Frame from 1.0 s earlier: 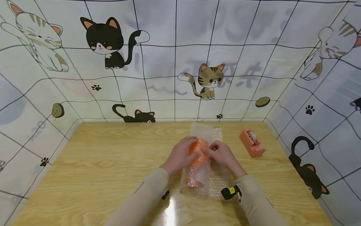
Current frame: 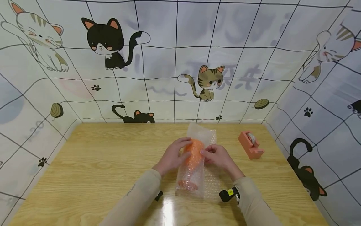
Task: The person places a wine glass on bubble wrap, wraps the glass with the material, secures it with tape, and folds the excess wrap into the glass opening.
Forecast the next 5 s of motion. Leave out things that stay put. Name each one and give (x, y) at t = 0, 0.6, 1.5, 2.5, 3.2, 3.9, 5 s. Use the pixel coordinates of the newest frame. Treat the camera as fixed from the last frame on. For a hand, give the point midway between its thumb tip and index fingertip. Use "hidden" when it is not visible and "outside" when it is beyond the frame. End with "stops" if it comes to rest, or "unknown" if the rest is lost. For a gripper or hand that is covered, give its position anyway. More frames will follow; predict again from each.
orange wine glass: (192, 163) (196, 163) (199, 165) (199, 164) (195, 163) (188, 162) (187, 162)
sheet of bubble wrap: (197, 163) (200, 164) (202, 165) (201, 164) (197, 163) (189, 161) (189, 161)
left hand: (194, 148) (201, 149) (207, 150) (205, 150) (198, 148) (187, 147) (187, 146)
right hand: (204, 153) (210, 155) (215, 157) (214, 154) (209, 151) (200, 148) (195, 148)

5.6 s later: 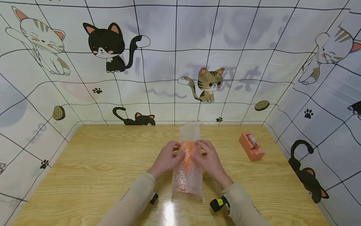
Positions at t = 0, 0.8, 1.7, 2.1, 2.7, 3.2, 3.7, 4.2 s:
right hand: (195, 149) (194, 148) (194, 149) (198, 149) (236, 143) (267, 147) (262, 150) (262, 151)

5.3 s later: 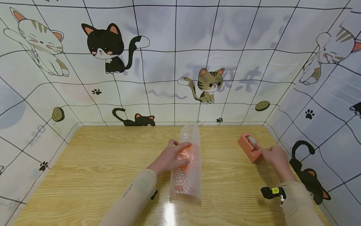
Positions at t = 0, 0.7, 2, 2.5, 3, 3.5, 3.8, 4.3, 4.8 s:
piece of clear tape: hidden hidden (261, 157) (259, 160) (256, 162) (252, 163) (249, 163) (246, 162) (242, 160)

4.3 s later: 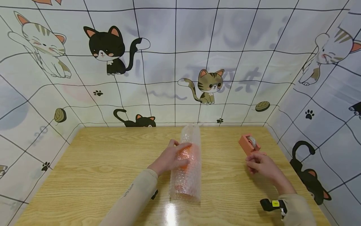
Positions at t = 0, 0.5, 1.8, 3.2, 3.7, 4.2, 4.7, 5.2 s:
piece of clear tape: (246, 163) (242, 160) (219, 151) (194, 150) (191, 150) (190, 151) (189, 151) hidden
right hand: (249, 162) (245, 161) (223, 153) (196, 152) stops

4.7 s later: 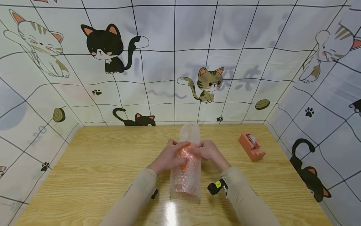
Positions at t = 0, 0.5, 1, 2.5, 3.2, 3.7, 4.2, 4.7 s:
orange wine glass: (184, 165) (184, 165) (185, 165) (185, 164) (186, 157) (186, 153) stops
sheet of bubble wrap: (187, 164) (187, 164) (187, 164) (186, 163) (188, 155) (189, 149) (190, 145) (191, 145)
left hand: (191, 151) (190, 146) (190, 146) (184, 148) (186, 141) (187, 137) (187, 138) (186, 143)
right hand: (196, 151) (195, 151) (197, 152) (197, 150) (198, 142) (199, 139) (199, 140) (198, 143)

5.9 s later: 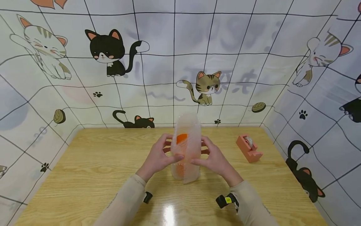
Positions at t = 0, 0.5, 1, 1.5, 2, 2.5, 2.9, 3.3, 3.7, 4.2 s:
left hand: (183, 148) (183, 148) (180, 143) (181, 144) (182, 145) (181, 138) stops
right hand: (194, 148) (195, 146) (196, 146) (195, 145) (195, 146) (194, 145) (194, 144) (198, 138) (196, 138) (193, 140)

